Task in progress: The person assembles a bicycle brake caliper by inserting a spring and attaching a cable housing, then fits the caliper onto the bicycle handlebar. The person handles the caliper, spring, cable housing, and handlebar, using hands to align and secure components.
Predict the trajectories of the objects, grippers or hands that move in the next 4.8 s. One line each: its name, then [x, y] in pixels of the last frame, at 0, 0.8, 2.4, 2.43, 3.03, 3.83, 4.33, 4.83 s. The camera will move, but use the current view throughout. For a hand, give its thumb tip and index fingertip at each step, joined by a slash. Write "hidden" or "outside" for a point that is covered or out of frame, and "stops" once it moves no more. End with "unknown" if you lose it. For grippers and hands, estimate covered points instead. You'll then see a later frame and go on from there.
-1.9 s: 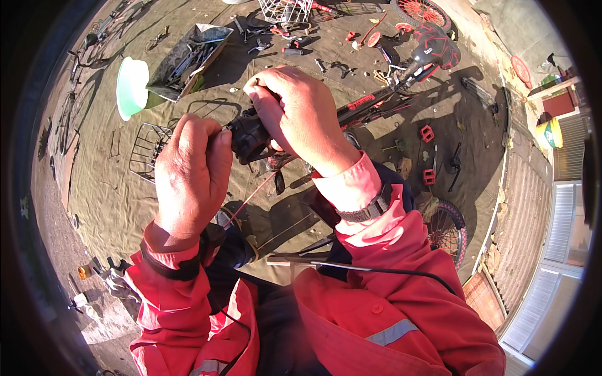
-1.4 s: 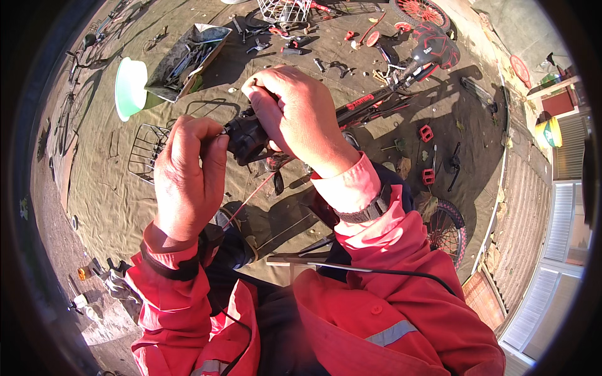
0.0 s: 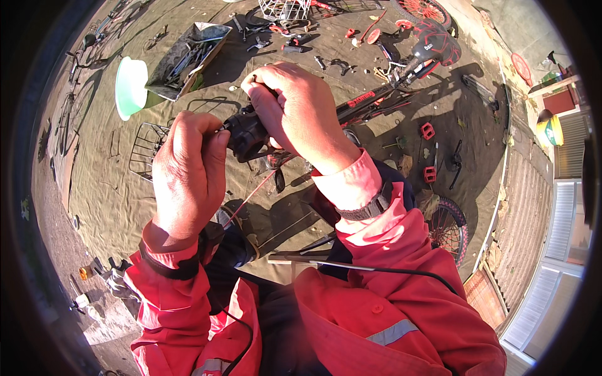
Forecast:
black metal clamp (caliper/stem head): [245, 134] [246, 134] [244, 133] [244, 133] [253, 132] [261, 128] stops
small dark bolt: [224, 126] hidden hidden hidden [203, 131] [239, 138] stops
left hand: [220, 132]/[215, 125] [221, 127]/[213, 126] [214, 125]/[208, 126] [212, 125]/[207, 126] [189, 135]/[192, 129] [240, 149]/[237, 145] [239, 150]/[236, 146] [237, 150]/[230, 140]
right hand: [254, 88]/[254, 89] [252, 89]/[253, 89] [252, 85]/[252, 84] [252, 85]/[251, 85] [257, 83]/[257, 82] stops

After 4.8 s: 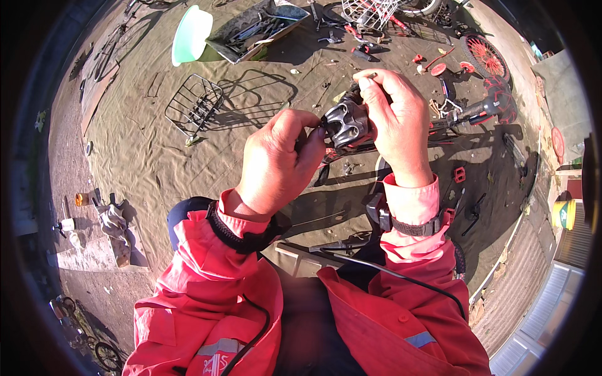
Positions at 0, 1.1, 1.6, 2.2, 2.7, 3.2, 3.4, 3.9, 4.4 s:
left hand: [317, 134]/[315, 123] [313, 133]/[313, 124] [312, 135]/[309, 129] [307, 125]/[309, 127] [316, 133]/[314, 124] [313, 134]/[312, 121] [313, 134]/[312, 121] [311, 131]/[309, 122] [316, 136]/[313, 125]

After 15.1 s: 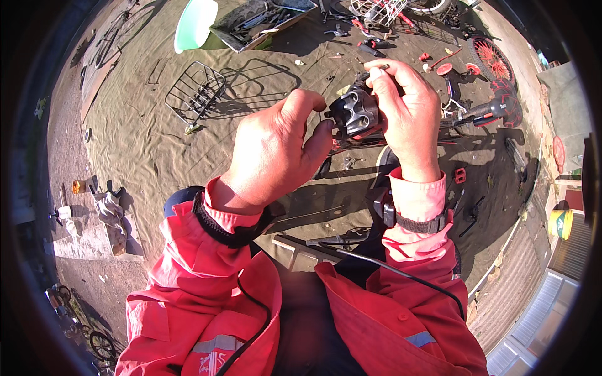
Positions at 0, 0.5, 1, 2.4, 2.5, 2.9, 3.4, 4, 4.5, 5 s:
left hand: [321, 125]/[317, 110] [322, 125]/[318, 110] [323, 127]/[317, 111] [326, 125]/[317, 113] [327, 124]/[317, 110] [325, 124]/[315, 113] [326, 124]/[315, 117] [320, 124]/[317, 113] [322, 120]/[313, 113] [318, 143]/[312, 142]

